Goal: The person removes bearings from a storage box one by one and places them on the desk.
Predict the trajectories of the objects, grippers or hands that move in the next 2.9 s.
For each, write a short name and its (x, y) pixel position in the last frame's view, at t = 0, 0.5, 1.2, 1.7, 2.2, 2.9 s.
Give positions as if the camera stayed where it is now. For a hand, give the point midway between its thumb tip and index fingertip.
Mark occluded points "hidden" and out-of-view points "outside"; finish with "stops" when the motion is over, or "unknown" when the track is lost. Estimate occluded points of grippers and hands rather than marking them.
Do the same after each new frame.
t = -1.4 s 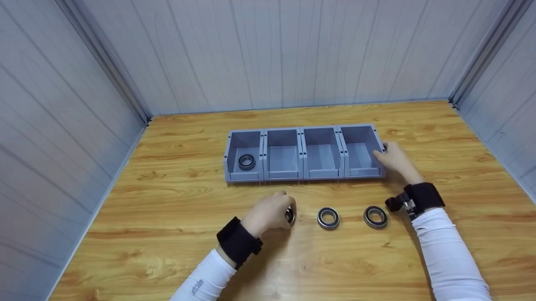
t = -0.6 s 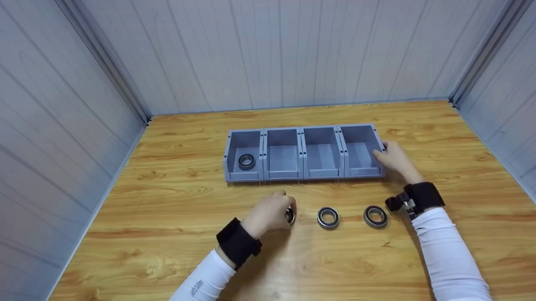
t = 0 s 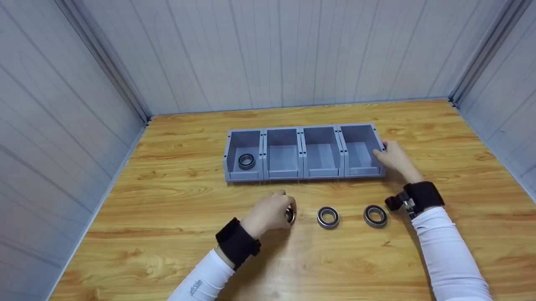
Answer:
left hand: (287, 219) (287, 219) (287, 218) (284, 213) (280, 209) (270, 197)

